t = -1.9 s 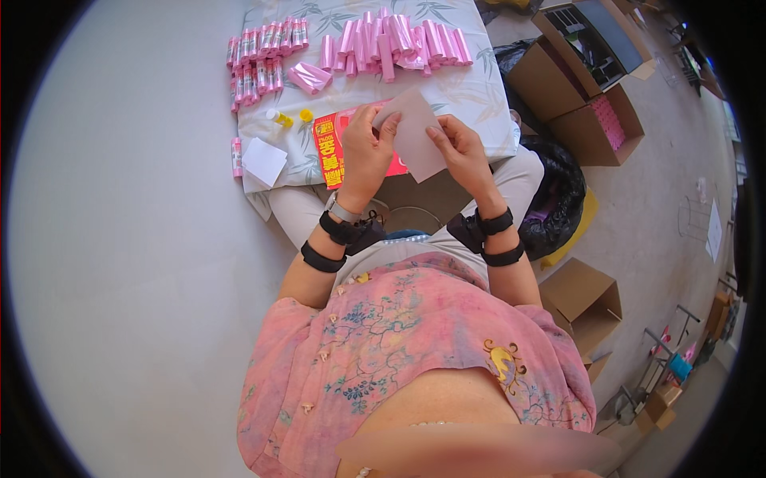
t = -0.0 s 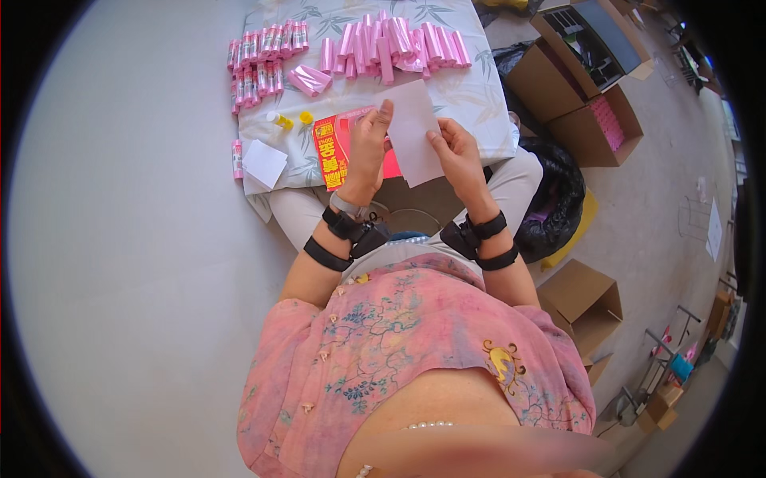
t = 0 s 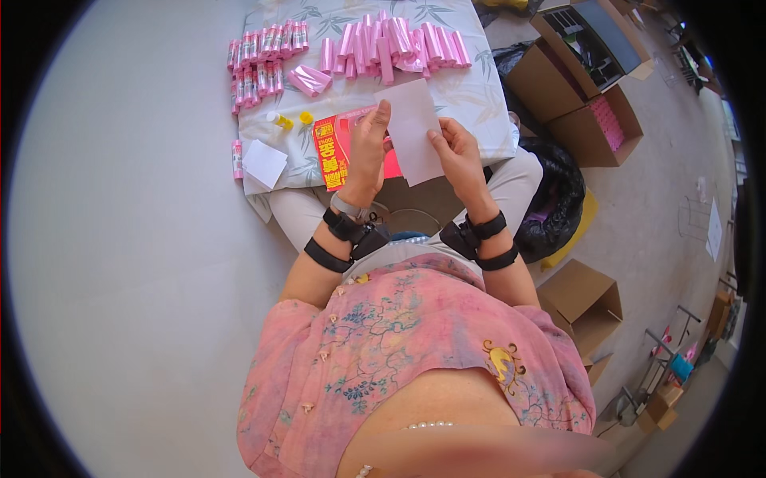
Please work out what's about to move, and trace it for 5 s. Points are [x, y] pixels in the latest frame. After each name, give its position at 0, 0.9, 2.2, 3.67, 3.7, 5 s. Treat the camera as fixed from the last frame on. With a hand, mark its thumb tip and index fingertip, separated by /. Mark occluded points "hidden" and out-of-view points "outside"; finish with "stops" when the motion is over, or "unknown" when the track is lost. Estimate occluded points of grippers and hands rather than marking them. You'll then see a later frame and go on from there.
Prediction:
stack of white paper sheets: [413, 131] [417, 136] [422, 136] [424, 141] [423, 141] [420, 146]
left hand: [394, 110]/[403, 111] [407, 128]/[412, 123] [414, 133]/[414, 130] stops
right hand: [429, 133]/[422, 124] [440, 119]/[430, 115] [436, 118]/[425, 122] [444, 109]/[433, 117] [444, 109]/[434, 117] [429, 118]/[420, 120]

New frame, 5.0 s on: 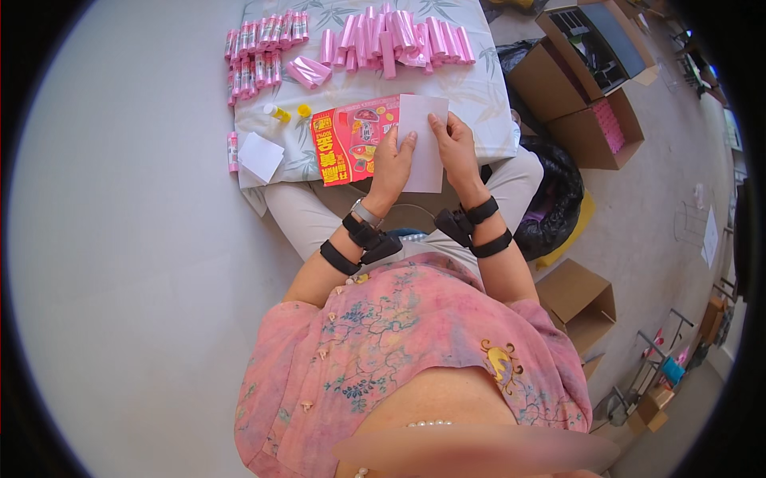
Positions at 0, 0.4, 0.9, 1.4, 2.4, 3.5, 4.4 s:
stack of white paper sheets: [421, 143] [422, 143] [411, 136] [410, 133] [411, 134] [410, 138] [437, 132]
left hand: [412, 135]/[413, 131] [413, 135]/[414, 133] [402, 128]/[404, 123] [403, 127]/[406, 121] [390, 116]/[396, 111] [401, 125]/[400, 111] [393, 134]/[393, 132]
right hand: [432, 115]/[422, 117] [434, 118]/[423, 116] [426, 126]/[432, 113] [421, 128]/[428, 112] [423, 129]/[427, 122] [417, 127]/[416, 121] [443, 123]/[446, 125]

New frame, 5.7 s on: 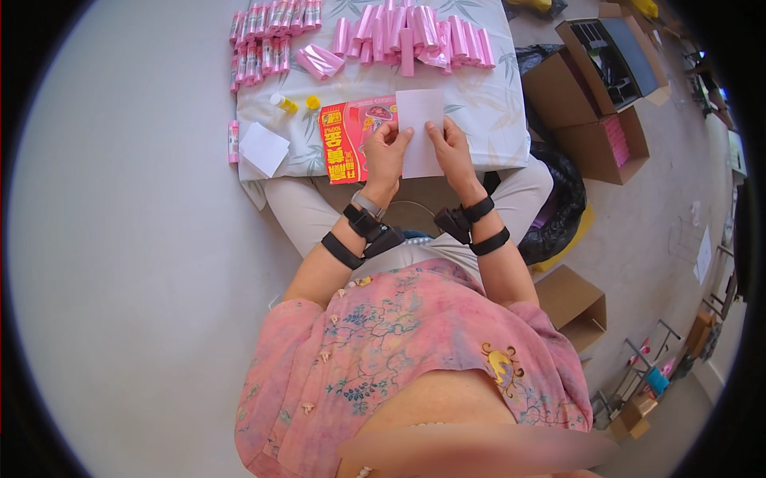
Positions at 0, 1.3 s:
left hand: [411, 129]/[410, 126] [400, 135]/[391, 124]

